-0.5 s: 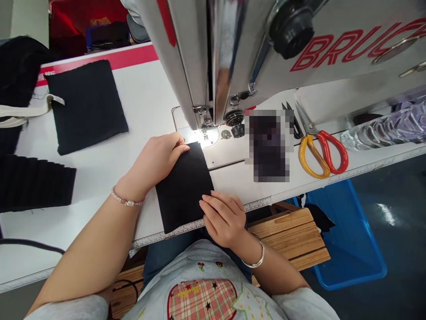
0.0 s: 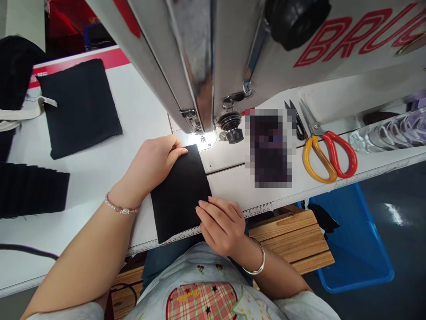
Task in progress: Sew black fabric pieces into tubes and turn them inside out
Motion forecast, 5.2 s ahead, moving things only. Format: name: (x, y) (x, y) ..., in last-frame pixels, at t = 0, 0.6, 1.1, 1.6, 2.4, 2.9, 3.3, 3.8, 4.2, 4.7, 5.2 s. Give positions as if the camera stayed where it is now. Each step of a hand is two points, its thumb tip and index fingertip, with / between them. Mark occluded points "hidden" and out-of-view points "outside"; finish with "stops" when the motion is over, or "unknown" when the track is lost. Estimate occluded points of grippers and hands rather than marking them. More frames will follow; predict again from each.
black fabric piece: (180, 193) (180, 193) (181, 193) (183, 193) (185, 199) (192, 196) (196, 194) (195, 203) (198, 203) (196, 198) (195, 198)
left hand: (184, 149)/(175, 156) (182, 149)/(176, 156) (184, 147)/(177, 155) (186, 150)/(185, 148) (199, 179)/(200, 161) (192, 180)/(203, 160) (201, 176)/(206, 157) (204, 176)/(209, 158) (204, 174)/(208, 157) (202, 169)/(208, 152) (202, 167)/(207, 151)
right hand: (203, 217)/(195, 210) (204, 217)/(196, 210) (203, 216)/(195, 210) (209, 217)/(199, 209) (207, 219)/(199, 215) (207, 219)/(201, 211) (210, 216)/(205, 208) (217, 216)/(210, 209) (218, 215)/(208, 206) (217, 207)/(207, 199) (216, 206)/(207, 198)

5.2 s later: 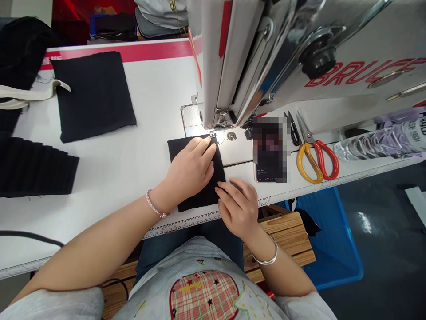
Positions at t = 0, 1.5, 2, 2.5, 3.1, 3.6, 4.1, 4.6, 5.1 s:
black fabric piece: (204, 188) (201, 181) (201, 171) (202, 161) (202, 159) (198, 153) (190, 132) (190, 135) (189, 137)
left hand: (212, 161)/(217, 148) (208, 153)/(210, 149) (207, 145)/(207, 142) (198, 145)/(214, 146) (200, 146)/(214, 148) (200, 143)/(209, 141) (215, 166)/(217, 161) (212, 166)/(215, 168) (212, 171)/(219, 168)
right hand: (222, 198)/(214, 190) (219, 188)/(212, 181) (218, 181)/(212, 172) (221, 172)/(212, 168) (221, 173)/(211, 171) (219, 165)/(209, 162) (231, 166)/(222, 162) (228, 171)/(218, 166) (228, 171)/(218, 164)

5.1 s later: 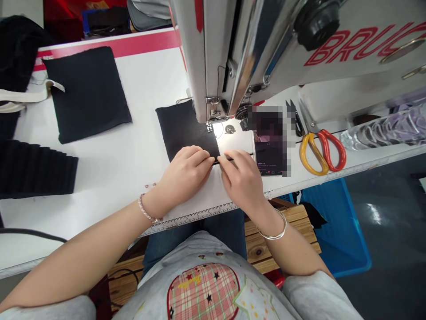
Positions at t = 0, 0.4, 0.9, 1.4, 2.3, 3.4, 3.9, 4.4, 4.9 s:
black fabric piece: (185, 132) (185, 131) (185, 129) (182, 123) (180, 119) (173, 104) stops
left hand: (211, 166)/(217, 163) (207, 163)/(215, 158) (205, 159)/(214, 158) (206, 155)/(212, 155) (203, 156)/(216, 151) (208, 148)/(205, 144) (196, 134)/(197, 145) (195, 137)/(200, 146) (192, 136)/(202, 139)
right hand: (227, 165)/(217, 159) (229, 163)/(217, 160) (227, 162)/(216, 156) (228, 156)/(218, 150) (226, 152)/(216, 152) (225, 146)/(216, 149) (214, 162)/(211, 151) stops

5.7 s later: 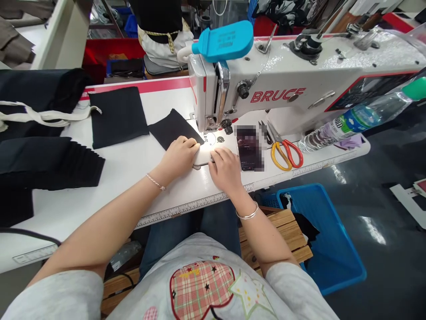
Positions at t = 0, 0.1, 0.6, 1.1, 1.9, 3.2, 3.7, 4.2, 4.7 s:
black fabric piece: (173, 132) (172, 134) (190, 187) (191, 193) (201, 214) (199, 213) (196, 213) (195, 217) (200, 213)
left hand: (191, 153)/(199, 151) (191, 156)/(199, 153) (192, 183)/(198, 180) (178, 176)/(176, 165) unknown
right hand: (211, 161)/(209, 153) (210, 161)/(209, 153) (227, 177)/(221, 170) (206, 216)/(201, 217) (232, 216)/(228, 191) (215, 210)/(226, 211) (204, 224)/(215, 223) (208, 226)/(217, 227) (211, 218)/(222, 216)

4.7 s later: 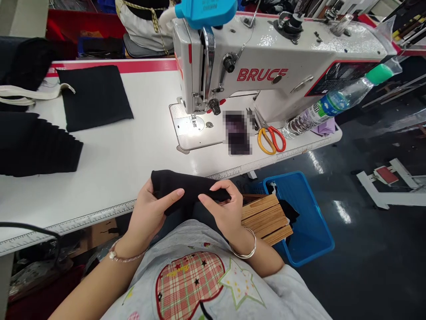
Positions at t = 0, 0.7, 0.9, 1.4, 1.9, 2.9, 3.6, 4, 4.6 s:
black fabric piece: (190, 189) (192, 182) (189, 178) (185, 177) (186, 174) (194, 166) (193, 162) (188, 163) (186, 156)
left hand: (185, 188)/(177, 179) (195, 183)/(180, 175) (191, 180)/(175, 175) (188, 176)/(173, 172) (191, 178)/(167, 176) (193, 183)/(188, 198) (194, 178)/(191, 192) (186, 194)/(187, 205) (182, 186)/(183, 178)
right hand: (200, 193)/(211, 192) (208, 187)/(214, 185) (212, 187)/(223, 175) (208, 185)/(205, 180) (200, 185)/(204, 172) (199, 180)/(194, 164) (200, 191)/(187, 178) (199, 187)/(185, 167) (199, 183)/(189, 170)

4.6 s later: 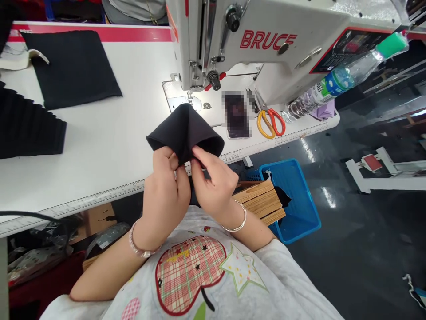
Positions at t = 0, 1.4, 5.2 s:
black fabric piece: (186, 133) (177, 139) (177, 193)
left hand: (182, 166)/(183, 158) (182, 163)/(186, 171) unknown
right hand: (200, 162)/(190, 147) (190, 163)/(181, 158) (198, 185)/(192, 176)

